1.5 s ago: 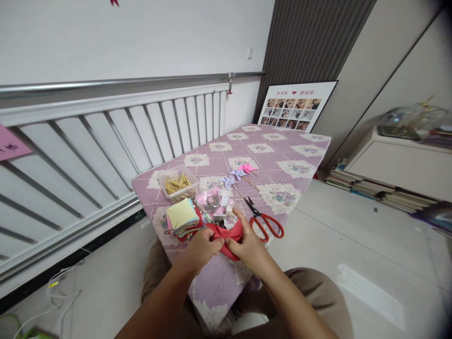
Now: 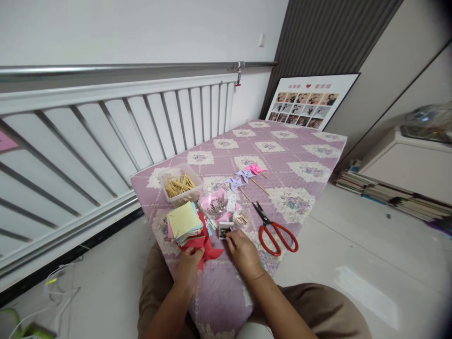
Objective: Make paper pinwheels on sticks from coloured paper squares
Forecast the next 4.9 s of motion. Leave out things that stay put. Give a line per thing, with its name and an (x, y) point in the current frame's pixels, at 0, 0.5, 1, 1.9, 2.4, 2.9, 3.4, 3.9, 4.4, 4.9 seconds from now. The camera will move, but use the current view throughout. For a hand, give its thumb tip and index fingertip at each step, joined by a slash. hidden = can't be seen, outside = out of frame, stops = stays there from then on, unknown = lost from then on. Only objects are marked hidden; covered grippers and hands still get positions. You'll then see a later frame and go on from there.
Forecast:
red paper pinwheel: (205, 248) (205, 248) (205, 248) (206, 247) (205, 247) (205, 249) (205, 249) (205, 248) (217, 249) (233, 249)
metal thumbtack: hidden hidden hidden hidden hidden (230, 247) (231, 248) (230, 249) (232, 254) (236, 261)
right hand: (229, 237)/(225, 238) (222, 233)/(224, 230) (222, 235)/(224, 230) (222, 236)/(223, 230) (221, 231)/(223, 231) (236, 248)/(233, 253) (234, 251)/(230, 252) (231, 249)/(228, 251) (241, 245)/(239, 250) (243, 264)/(236, 267)

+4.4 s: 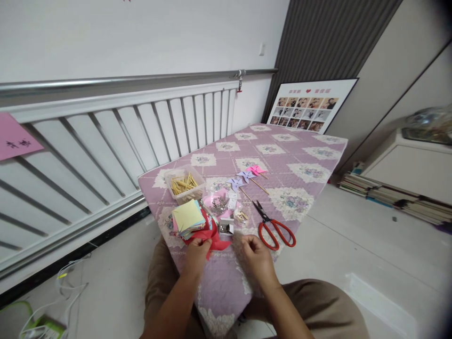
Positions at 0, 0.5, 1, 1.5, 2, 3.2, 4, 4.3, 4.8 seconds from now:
red paper pinwheel: (219, 241) (234, 240) (241, 243) (242, 246) (243, 249) (235, 265) (236, 265) (237, 262) (235, 260)
metal thumbtack: (233, 246) (236, 250) (244, 252) (245, 255) hidden hidden hidden (235, 264) (223, 257)
right hand: (242, 239)/(240, 244) (242, 252)/(236, 255) (249, 252)/(245, 259) (249, 255)/(246, 262) (247, 255)/(254, 250) (234, 264)/(233, 266) (236, 265)/(232, 262) (235, 261)/(235, 261) (232, 261)/(231, 262)

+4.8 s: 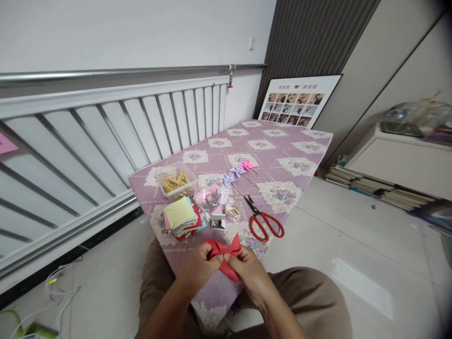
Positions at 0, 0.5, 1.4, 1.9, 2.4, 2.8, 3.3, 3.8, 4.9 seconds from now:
red paper pinwheel: (225, 253) (206, 246) (205, 238) (205, 239) (205, 239) (205, 238) (205, 242) (201, 238) (210, 243)
metal thumbtack: (214, 251) (204, 246) (203, 238) (204, 238) (203, 238) (203, 238) (203, 242) hidden hidden
wooden stick: hidden hidden hidden hidden hidden (176, 175) (213, 193) (239, 219) (244, 235)
left hand: (220, 257)/(223, 256) (206, 246)/(204, 245) (203, 241)/(205, 232) (204, 239)/(205, 235) (204, 238)/(204, 235) (202, 240)/(204, 233) (203, 241)/(200, 235) (197, 240)/(198, 232) (208, 243)/(205, 235)
right hand: (222, 254)/(222, 255) (232, 238)/(230, 242) (176, 181)/(176, 182) (162, 176)/(164, 173) unknown

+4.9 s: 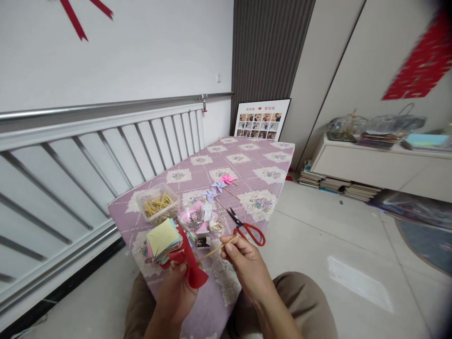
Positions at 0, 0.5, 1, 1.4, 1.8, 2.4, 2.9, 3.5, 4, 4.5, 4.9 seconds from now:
red paper pinwheel: (189, 262) (193, 262) (188, 262) (178, 260) (181, 260) (168, 286) (164, 290) (164, 289) (166, 284) stops
wooden stick: (219, 248) (217, 250) (217, 249) (227, 240) (225, 243) (214, 267) (187, 289) (185, 291) (186, 288) (187, 286) (187, 284)
left hand: (186, 262)/(185, 254) (192, 264)/(188, 259) (187, 264)/(185, 260) (177, 262)/(180, 256) (179, 262)/(180, 258) (168, 274)/(172, 281) (167, 274)/(168, 287) (165, 273)/(167, 286) (165, 275)/(169, 283) (167, 270)/(171, 279) (168, 269)/(172, 276)
right hand: (225, 243)/(220, 241) (215, 247)/(212, 248) (219, 242)/(218, 247) (232, 234)/(231, 235) (230, 236)/(229, 238) (211, 265)/(206, 268) (188, 291)/(177, 294) (185, 291)/(180, 303) (186, 286)/(178, 296) (185, 285)/(179, 292) (187, 285)/(178, 287)

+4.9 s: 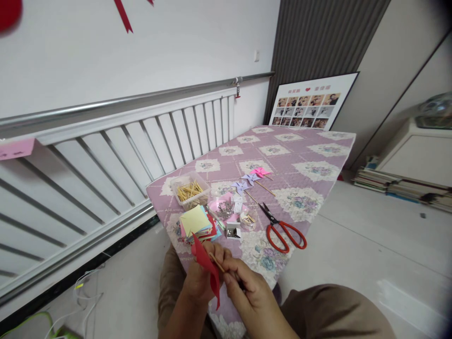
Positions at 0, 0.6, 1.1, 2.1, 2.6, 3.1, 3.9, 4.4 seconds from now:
red paper pinwheel: (207, 266) (209, 265) (210, 264) (228, 243) (224, 243) (224, 227) (271, 185) (250, 177)
metal thumbtack: hidden hidden hidden (228, 243) (224, 243) (224, 227) (271, 185) (250, 177)
wooden stick: (226, 273) (227, 273) (227, 273) (244, 282) (238, 269) (246, 248) (283, 203) (264, 187)
left hand: (208, 255)/(210, 262) (208, 254)/(212, 260) (211, 252)/(212, 260) (229, 244)/(227, 243) unknown
right hand: (226, 274)/(217, 274) (227, 273)/(218, 272) (227, 271)/(219, 274) (234, 252)/(235, 267) (229, 259)/(229, 264) (252, 255)/(253, 262) (290, 211)/(286, 213) (264, 194)/(266, 192)

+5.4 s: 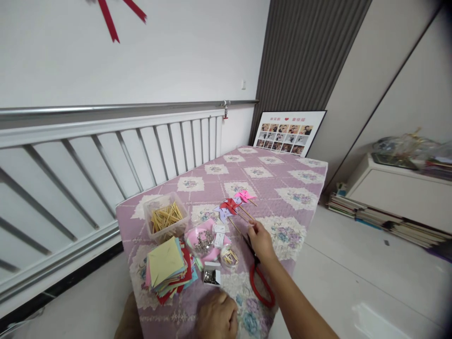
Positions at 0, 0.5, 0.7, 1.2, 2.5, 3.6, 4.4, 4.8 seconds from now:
pale yellow paper square: (166, 261) (166, 261) (166, 261) (166, 261) (166, 255) (160, 254) (159, 267) (180, 298)
left hand: (230, 316)/(237, 316) (228, 312)/(233, 314) (228, 313)/(233, 314) outside/(227, 334) (169, 272)/(167, 259) (149, 264)/(158, 256) (150, 282)/(159, 272) (160, 319)/(169, 311)
right hand: (250, 226)/(248, 223) (237, 285)/(233, 281) (234, 285)/(229, 283) (231, 285)/(228, 282) stops

